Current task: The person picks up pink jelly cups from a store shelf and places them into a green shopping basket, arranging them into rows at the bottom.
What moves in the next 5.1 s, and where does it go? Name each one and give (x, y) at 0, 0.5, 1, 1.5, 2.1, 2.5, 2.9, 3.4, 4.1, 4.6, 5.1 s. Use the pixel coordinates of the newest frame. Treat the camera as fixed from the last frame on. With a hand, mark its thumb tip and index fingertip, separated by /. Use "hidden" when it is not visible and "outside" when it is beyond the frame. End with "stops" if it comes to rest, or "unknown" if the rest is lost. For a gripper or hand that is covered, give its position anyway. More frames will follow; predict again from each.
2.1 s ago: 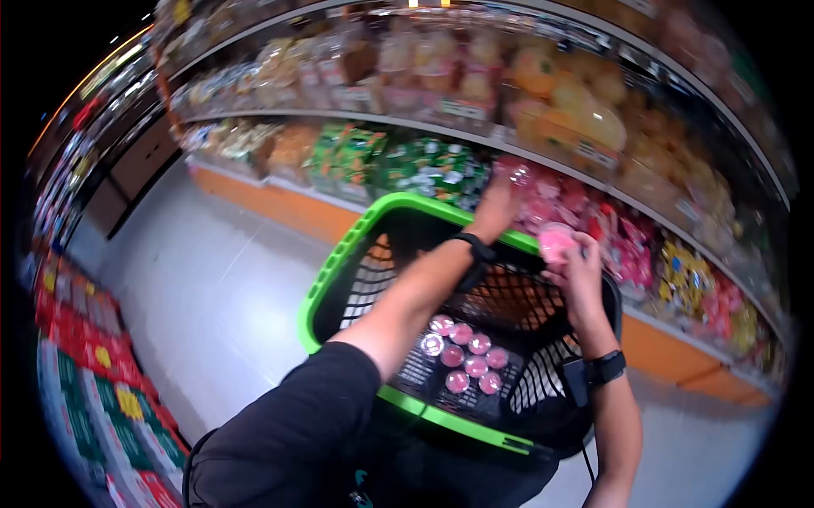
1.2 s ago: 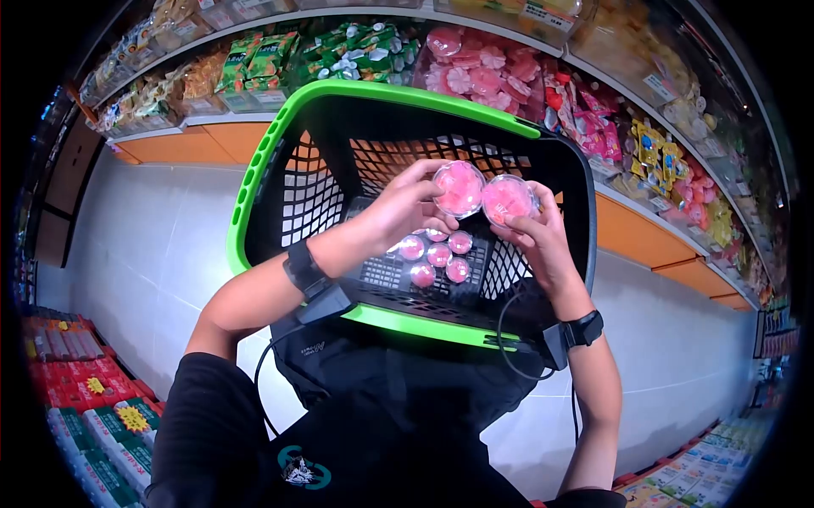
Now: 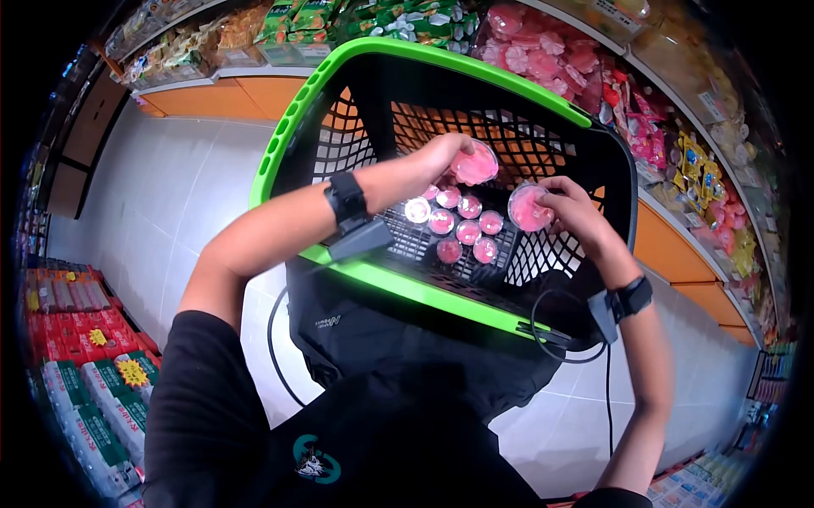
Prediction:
pink jelly cup: (474, 163) (422, 173) (400, 179) (414, 177) stops
pink jelly cup: (530, 207) (515, 209) (510, 217) (513, 225) stops
pink jelly cup: (441, 221) (441, 221) (441, 221) (441, 221) (441, 221) (441, 221) (441, 221) (449, 223) (458, 215) stops
pink jelly cup: (449, 250) (449, 250) (449, 250) (449, 250) (449, 250) (449, 250) (449, 250) (449, 250) (449, 250) (457, 256) (435, 231)
pink jelly cup: (485, 250) (485, 250) (485, 250) (485, 250) (485, 250) (485, 250) (485, 250) (485, 250) (485, 250) (480, 253) (505, 245)
left hand: (469, 151)/(480, 160) (421, 166)/(424, 167) (400, 174)/(394, 167) (411, 181)/(406, 172) (428, 197)/(436, 186) (432, 194)/(436, 184) (445, 216)/(458, 208) (442, 220)/(455, 215) (442, 231)/(450, 225) (445, 262)/(461, 267) (414, 244)/(429, 240)
right hand: (539, 196)/(538, 188) (520, 197)/(522, 196) (517, 216)/(518, 209) (513, 229)/(519, 220) (495, 243)/(493, 223) (495, 226)/(496, 208) (478, 225)/(483, 218) (478, 234)/(482, 222) (478, 254)/(486, 233) (483, 271)/(496, 253) (507, 265)/(516, 250)

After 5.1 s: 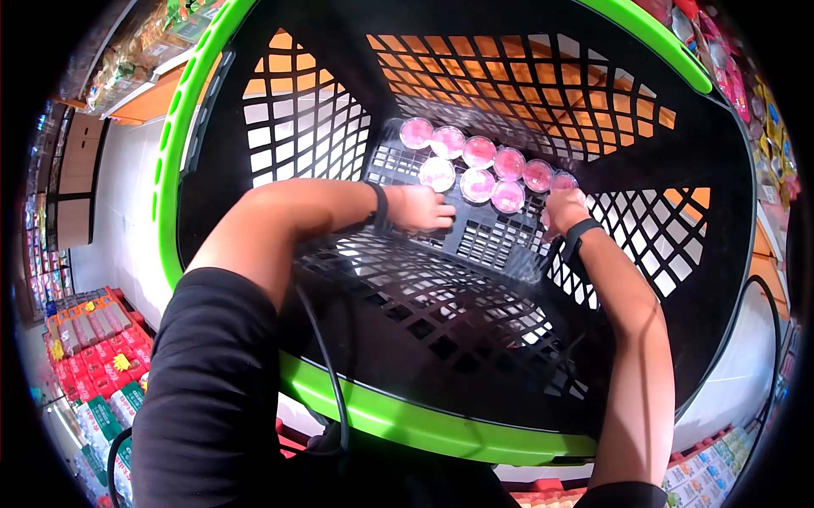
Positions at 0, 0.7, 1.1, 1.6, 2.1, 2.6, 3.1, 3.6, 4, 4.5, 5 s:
pink jelly cup: (436, 174) (436, 174) (436, 174) (454, 169) (455, 169) (455, 169) (455, 172) (463, 177) (466, 185) (466, 184) (473, 180)
pink jelly cup: (477, 185) (477, 185) (477, 185) (483, 191) (486, 186) (493, 195) (501, 192) hidden hidden hidden (505, 191)
pink jelly cup: (507, 197) (507, 197) (507, 197) (510, 200) (524, 202) hidden hidden hidden (538, 202) stops
pink jelly cup: (451, 208) (405, 164) (424, 165) (423, 160) (423, 160) (423, 160) (423, 160) (423, 160) (428, 166) (434, 173) (436, 169)
left hand: (423, 224)/(443, 217) (388, 169)/(405, 153) (410, 176)/(426, 158) (460, 209)/(484, 210) (446, 190)/(474, 177) (464, 208)/(490, 202) (464, 219)/(493, 209) (452, 188)/(463, 170) (445, 183)/(459, 170) (432, 175)/(445, 157) (474, 181)/(486, 173)
right hand: (551, 242)/(562, 220) (542, 234)/(557, 212) (530, 223)/(551, 204) (508, 215)/(508, 181) (528, 225)/(539, 189) (504, 218)/(519, 194) (511, 220)/(523, 193) (488, 210)/(489, 179) (476, 202)/(478, 175) (482, 196)/(481, 179) (503, 158)/(498, 146)

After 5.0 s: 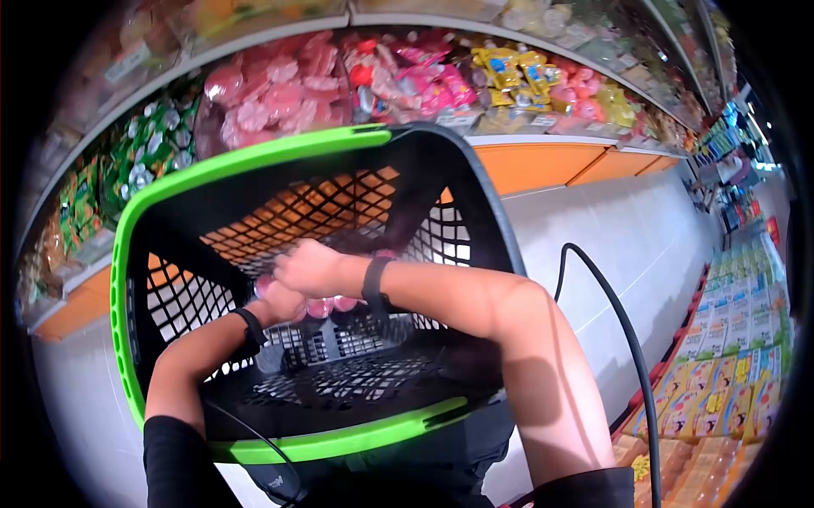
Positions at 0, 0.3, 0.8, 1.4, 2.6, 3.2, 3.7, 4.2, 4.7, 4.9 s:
pink jelly cup: hidden hidden hidden hidden (236, 248) (295, 287) (323, 303) (230, 285) hidden hidden
left hand: (307, 300)/(313, 289) (297, 231)/(291, 221) (275, 114)/(246, 94) (271, 119)/(250, 97) (201, 255)/(206, 265) (205, 315)/(206, 314) (183, 311)/(181, 311) (175, 259)/(173, 268) (174, 253)/(170, 264) (180, 248)/(176, 254)
right hand: (299, 279)/(293, 273) (262, 151)/(271, 142) (310, 96)/(307, 77) (312, 63)/(305, 44) (260, 251)/(252, 227) (311, 291)/(304, 269) (335, 310)/(335, 292) (244, 290)/(237, 275) (243, 298)/(235, 281) (261, 308)/(239, 288)

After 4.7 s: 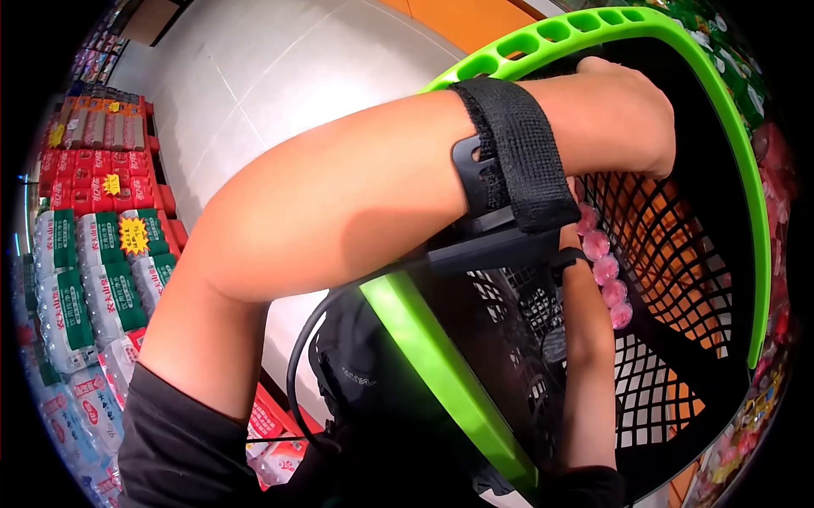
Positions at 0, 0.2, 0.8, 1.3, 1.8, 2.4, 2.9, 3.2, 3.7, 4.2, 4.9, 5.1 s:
green and black shopping basket: (566, 260) (566, 260) (566, 260) (566, 260) (566, 260) (584, 264) (584, 281) (584, 286) (588, 301) (595, 319) (581, 337) (581, 337)
pink jelly cup: hidden hidden hidden hidden hidden hidden hidden hidden hidden hidden (641, 236) (578, 202)
pink jelly cup: hidden hidden hidden hidden hidden hidden hidden hidden hidden hidden (705, 230) (636, 213)
left hand: (663, 167)/(625, 137) (670, 174)/(638, 143) (656, 170)/(630, 140) (649, 159)/(605, 107) (732, 171)/(723, 143) (767, 227)/(765, 203) (753, 225)/(760, 209) (747, 230)/(746, 216) (748, 228)/(747, 208) (780, 240)/(750, 203) (684, 226)/(662, 234) (623, 186)/(596, 187)
right hand: (538, 186)/(555, 168) (532, 209)/(546, 175) (535, 225)/(556, 190) (547, 226)/(566, 190) unknown

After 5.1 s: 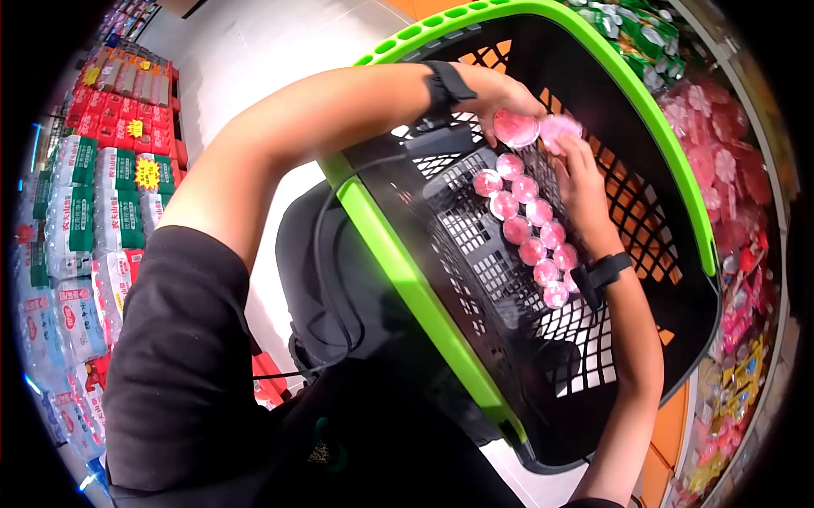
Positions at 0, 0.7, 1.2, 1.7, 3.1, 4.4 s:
pink jelly cup: (515, 128) (501, 165) (501, 163) (507, 163) hidden (508, 160)
pink jelly cup: (560, 132) (522, 184) (521, 183) (526, 181) hidden (528, 183)
pink jelly cup: hidden hidden hidden hidden (724, 126) (595, 192)
pink jelly cup: hidden hidden hidden hidden (692, 120) (604, 170)
left hand: (545, 112)/(532, 122) (506, 149)/(503, 150) (507, 149)/(504, 147) (530, 147)/(527, 139) (696, 149)/(703, 111) (597, 163)/(588, 171)
right hand: (560, 162)/(562, 139) (523, 201)/(526, 193) (523, 197)/(527, 188) (527, 185)/(537, 178) (711, 122)/(743, 117) (619, 203)/(616, 190)

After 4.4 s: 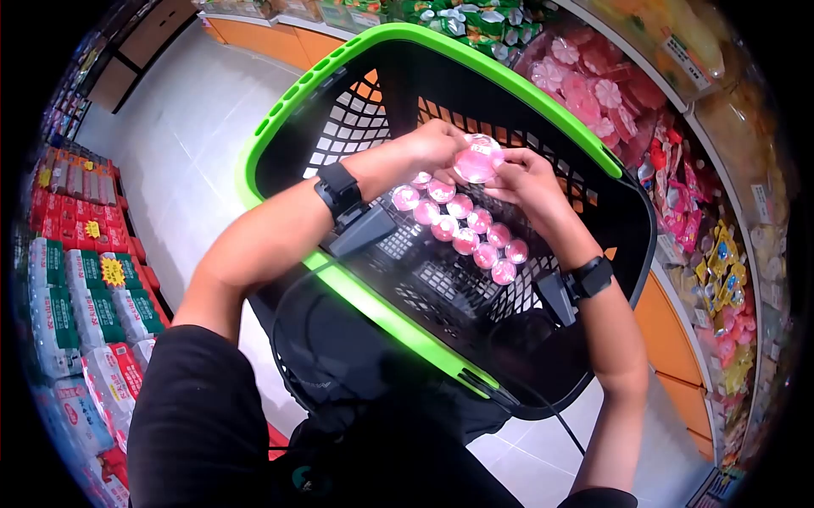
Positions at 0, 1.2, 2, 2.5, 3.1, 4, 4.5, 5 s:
pink jelly cup: (476, 165) (421, 212) hidden hidden hidden hidden (428, 211) (428, 211)
pink jelly cup: (480, 145) (405, 195) hidden hidden hidden hidden (411, 195) (411, 195)
pink jelly cup: hidden hidden hidden (614, 95) (607, 94) (602, 88) (545, 85) (474, 150)
left hand: (468, 141)/(468, 152) (413, 176)/(408, 175) (599, 69)/(607, 74) (594, 69)/(600, 76) (605, 76)/(602, 72) (596, 76)/(602, 77) (526, 79)/(539, 63) (469, 139)/(474, 132)
right hand: (498, 164)/(495, 156) (418, 198)/(420, 205) (613, 121)/(629, 103) (618, 118)/(628, 116) (622, 95)/(616, 95) (617, 93)/(612, 95) (554, 68)/(551, 65) (484, 150)/(486, 136)

